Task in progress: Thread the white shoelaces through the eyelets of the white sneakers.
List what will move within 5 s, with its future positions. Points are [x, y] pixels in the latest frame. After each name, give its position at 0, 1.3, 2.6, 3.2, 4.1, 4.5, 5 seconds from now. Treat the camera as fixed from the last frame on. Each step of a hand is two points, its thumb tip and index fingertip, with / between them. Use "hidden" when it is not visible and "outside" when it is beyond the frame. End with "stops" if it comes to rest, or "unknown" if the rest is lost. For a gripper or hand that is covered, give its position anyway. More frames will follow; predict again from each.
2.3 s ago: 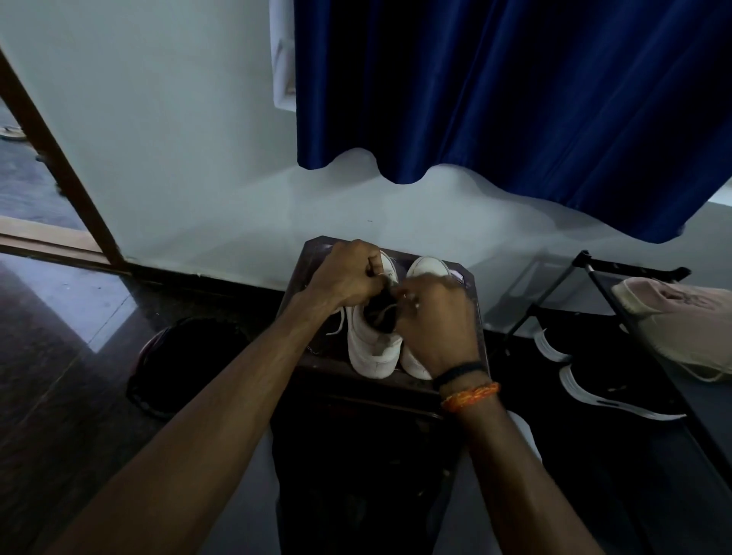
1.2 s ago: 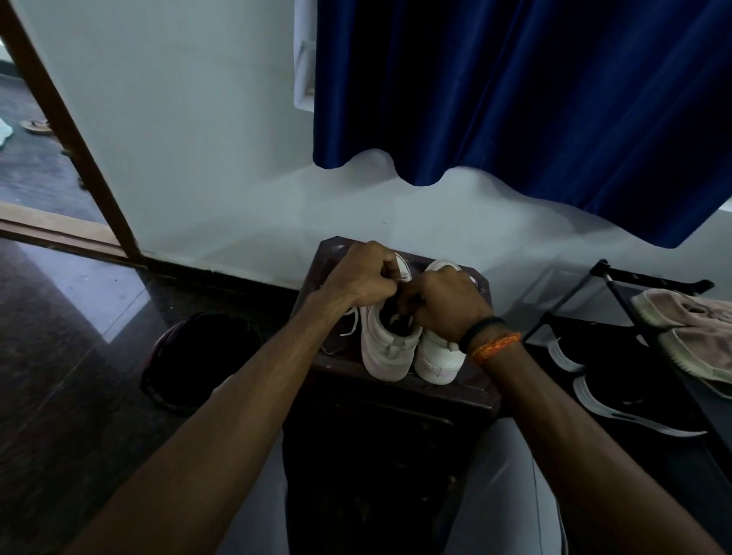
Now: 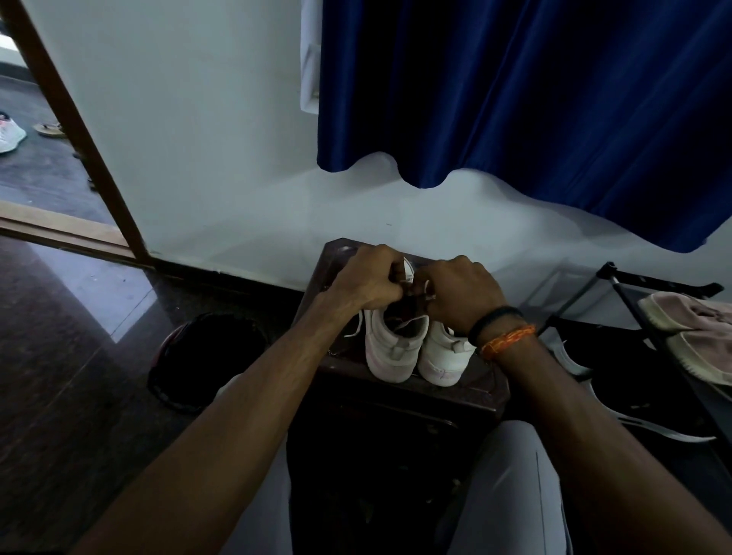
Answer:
white sneaker: [396, 328] [395, 329] [391, 323] [392, 323] [378, 324] [372, 328] [383, 320]
white shoelace: [414, 309] [405, 285] [360, 310] [362, 313] [380, 297] [384, 281] [407, 277]
left hand: [397, 290]/[404, 283] [396, 293]/[403, 288] [365, 297]/[369, 285] [385, 299]/[375, 299] [391, 274]/[388, 262] [374, 257]/[381, 251] [398, 291]/[401, 291]
right hand: [423, 298]/[414, 289] [417, 292]/[415, 268] [420, 300]/[409, 288] [407, 296]/[411, 292] [402, 286]/[406, 280] [385, 297]/[369, 305] [428, 228]/[418, 254]

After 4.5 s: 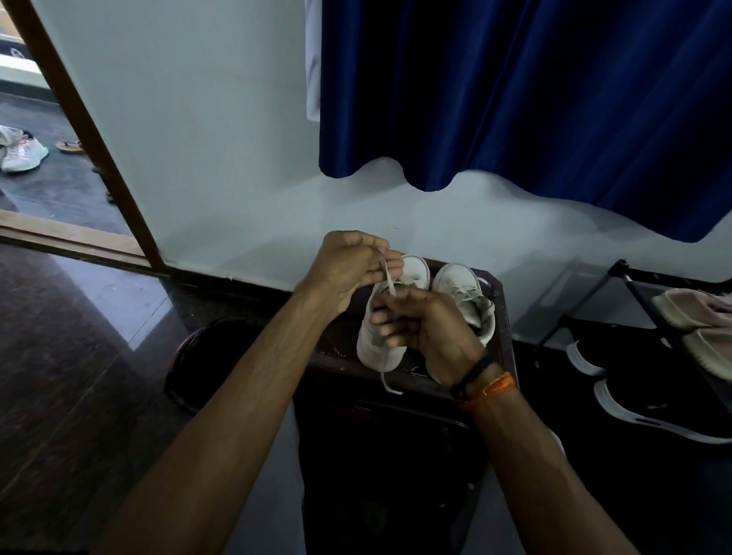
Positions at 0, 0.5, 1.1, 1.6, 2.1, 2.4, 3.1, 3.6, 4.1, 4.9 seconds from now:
white sneaker: [380, 328] [390, 321] stops
white shoelace: [390, 283] [413, 278] [401, 272] [394, 279] [397, 285] [401, 288] [395, 292] [392, 282] [402, 278] [402, 278]
left hand: [380, 260]/[387, 253] [405, 292]/[407, 292] [395, 273]/[401, 275] [387, 289]/[396, 280] [385, 301]/[389, 293] [385, 300]/[395, 295] [385, 302]/[377, 282] [372, 302]/[372, 288] [379, 284]/[376, 278] [375, 305]/[377, 283]
right hand: [392, 298]/[376, 307] [432, 229]/[423, 255] [431, 268]/[431, 282] [390, 308]/[392, 310] [392, 304]/[398, 302] [413, 295]/[405, 288] [400, 297]/[407, 294] [413, 294]/[416, 290] [408, 290]/[409, 282] [398, 294]/[405, 268]

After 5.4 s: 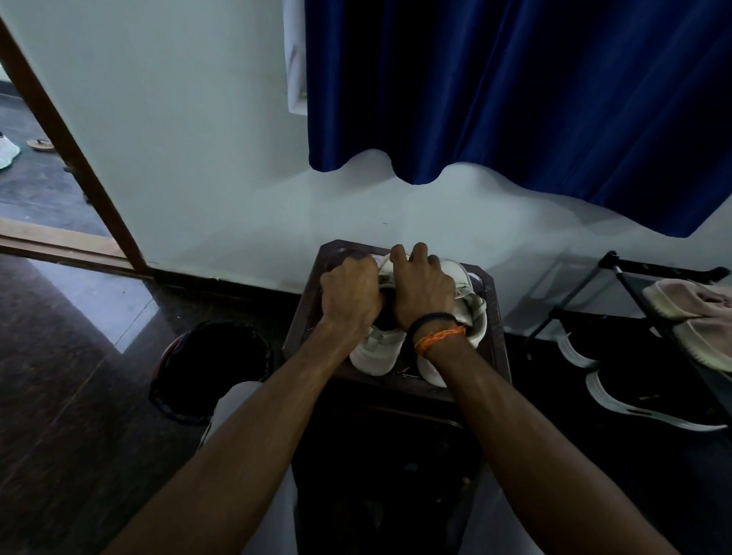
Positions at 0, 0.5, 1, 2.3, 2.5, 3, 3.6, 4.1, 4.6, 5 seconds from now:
white sneaker: [383, 320] [387, 322] [395, 319] [409, 312] [409, 312] [409, 312] [409, 312] [409, 312] [403, 315] [408, 311]
white sneaker: [462, 316] [462, 316] [448, 323] [452, 327] [453, 326] [452, 328] [450, 330] [453, 323] [447, 315] [448, 315]
left hand: [374, 279]/[368, 264] [373, 290]/[377, 262] [385, 297]/[384, 286] [440, 298]/[449, 278] [442, 294]/[453, 278] [451, 295]/[452, 290] [458, 305]/[455, 300] [471, 306]/[458, 294] [402, 324]/[378, 303] [405, 352]/[371, 283]
right hand: [403, 286]/[400, 254] [404, 289]/[405, 279] [462, 320]/[466, 309] [466, 300]/[473, 296] [475, 305]/[477, 287] [480, 310]/[483, 296] [468, 315]/[487, 290] [431, 342]/[443, 354] [431, 347]/[435, 349] [406, 345]/[443, 322]

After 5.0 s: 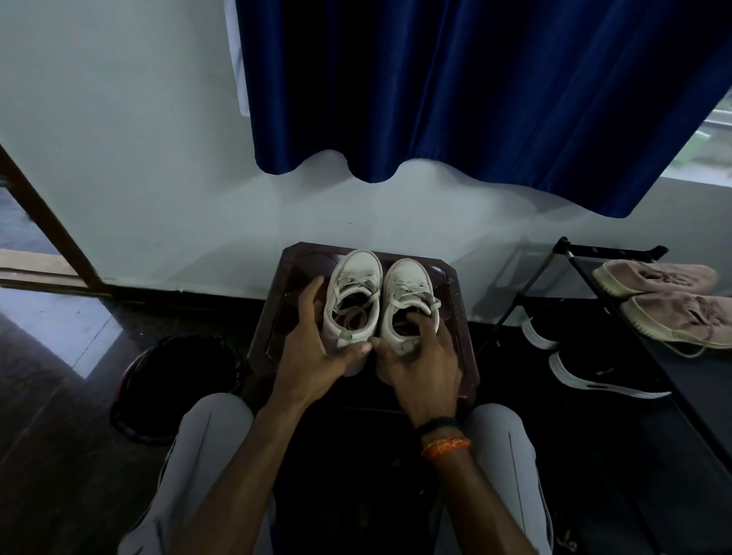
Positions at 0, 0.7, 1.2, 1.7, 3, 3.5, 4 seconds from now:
white sneaker: [352, 308] [369, 306] [397, 307] [399, 305] outside outside outside
white sneaker: [408, 309] [409, 314] [426, 317] [423, 317] outside outside outside
white shoelace: [356, 284] [362, 281] [379, 299] [382, 296] outside outside outside
left hand: [370, 349]/[331, 284] [373, 341]/[357, 293] [381, 328]/[372, 305] [355, 304]/[359, 319] [691, 316]/[705, 325] unknown
right hand: [369, 342]/[405, 316] [378, 337]/[420, 303] [412, 325]/[428, 311] [442, 315]/[449, 326] outside outside outside

